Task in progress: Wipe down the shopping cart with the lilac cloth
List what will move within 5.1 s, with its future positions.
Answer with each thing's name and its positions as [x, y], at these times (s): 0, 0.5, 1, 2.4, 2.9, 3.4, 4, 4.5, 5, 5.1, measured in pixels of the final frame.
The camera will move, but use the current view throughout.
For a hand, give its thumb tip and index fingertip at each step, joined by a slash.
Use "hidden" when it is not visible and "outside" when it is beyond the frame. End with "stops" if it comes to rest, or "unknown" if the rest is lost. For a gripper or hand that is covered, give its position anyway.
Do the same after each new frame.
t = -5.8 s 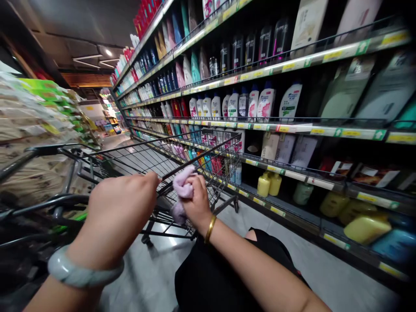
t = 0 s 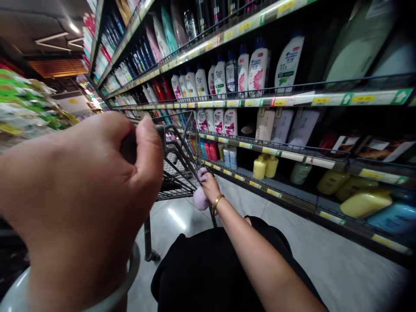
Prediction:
lilac cloth: [201, 194] [213, 185] [213, 178] [189, 108] [87, 144] [108, 125] [210, 100] [202, 134] [203, 132] [187, 106]
dark wire shopping cart: hidden hidden [169, 169] [147, 189] [145, 191] [148, 190] [157, 183] [157, 182] [165, 179] [170, 180]
right hand: [201, 180]/[200, 179] [211, 166]/[213, 167] [217, 158]/[218, 157] [203, 99]/[204, 107] [88, 141]/[119, 136] [107, 120]/[135, 129] [213, 101]/[213, 109] [173, 107]/[186, 120] [179, 101]/[185, 116] [172, 99]/[184, 116]

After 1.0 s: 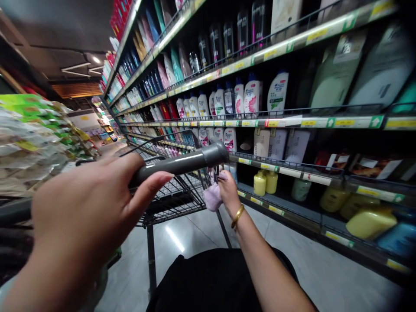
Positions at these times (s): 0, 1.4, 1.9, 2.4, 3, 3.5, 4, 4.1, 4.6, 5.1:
lilac cloth: [213, 195] [192, 141] [115, 171] [131, 155] [208, 134] [202, 160] [203, 158] [191, 138] [155, 152] [25, 213]
dark wire shopping cart: [172, 186] [151, 206] [149, 208] [152, 206] [161, 200] [161, 198] [168, 195] [173, 197] [157, 193] [148, 208]
left hand: [170, 176]/[130, 187] [149, 164]/[147, 171] [96, 172]/[106, 189] [116, 165]/[125, 180] [130, 165]/[135, 178] [91, 176]/[104, 194] [113, 178]/[122, 183] [116, 176]/[126, 179] outside/[35, 228] outside/[10, 248]
right hand: [217, 175]/[218, 174] [202, 137]/[203, 139] [118, 170]/[137, 163] [133, 154]/[149, 157] [210, 136]/[211, 139] [179, 141]/[189, 147] [184, 136]/[189, 145] [179, 135]/[188, 145] [149, 149]/[161, 155] [19, 214]/[60, 188]

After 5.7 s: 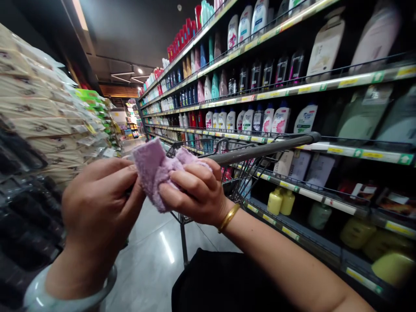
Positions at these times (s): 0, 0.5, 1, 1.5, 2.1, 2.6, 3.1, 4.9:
lilac cloth: [159, 172] [203, 180] [214, 181] [219, 179] [227, 176] [240, 168] [242, 175] [233, 168]
dark wire shopping cart: [205, 178] [199, 175] [206, 171] [209, 167] [214, 167] [219, 167] [222, 169] [216, 164]
left hand: [148, 175]/[145, 186] [191, 201]/[203, 189] [209, 175]/[211, 173] [215, 170]/[210, 168] [217, 163]/[213, 159] [218, 164]/[213, 155] [224, 168]/[219, 165] unknown
right hand: [161, 194]/[154, 192] [206, 182]/[202, 181] [204, 188]/[201, 188] [213, 186]/[209, 187] [228, 171]/[224, 168] [242, 164]/[238, 161] [249, 175]/[249, 169] [235, 167]/[233, 161]

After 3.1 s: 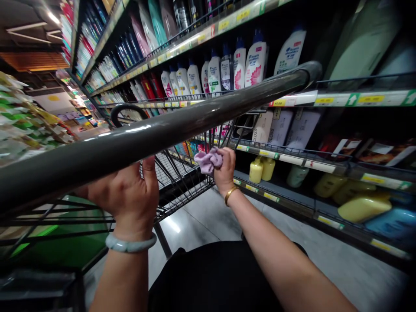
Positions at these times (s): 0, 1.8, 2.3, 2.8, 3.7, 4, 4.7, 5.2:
lilac cloth: [209, 160] hidden hidden hidden [131, 158] [85, 120] [134, 152] [133, 134]
dark wire shopping cart: [156, 169] hidden outside outside outside outside [34, 219] [61, 205]

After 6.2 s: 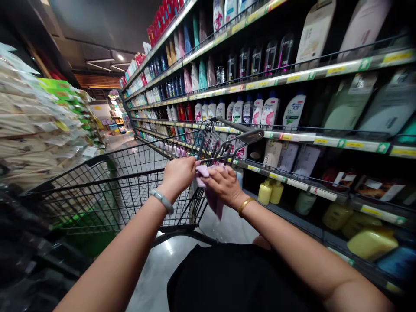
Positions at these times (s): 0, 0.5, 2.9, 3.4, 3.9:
lilac cloth: [211, 185] [205, 176] [207, 186] [206, 172] [207, 165]
dark wire shopping cart: [140, 186] [132, 191] [171, 187] [169, 186] [162, 187]
left hand: [198, 161]/[193, 168] [187, 164]/[184, 165] [184, 163]/[172, 173] [191, 162]/[178, 171] [192, 163]/[179, 170]
right hand: [210, 177]/[202, 173] [206, 171]/[201, 166] [210, 180]/[214, 176] [204, 174]/[208, 166] [204, 170]/[208, 160]

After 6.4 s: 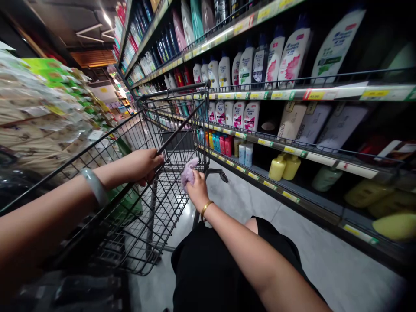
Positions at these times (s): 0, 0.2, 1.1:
lilac cloth: [189, 172] [171, 153] [192, 146]
right hand: [187, 183]/[187, 170] [175, 175]/[172, 160] [192, 165]/[191, 152]

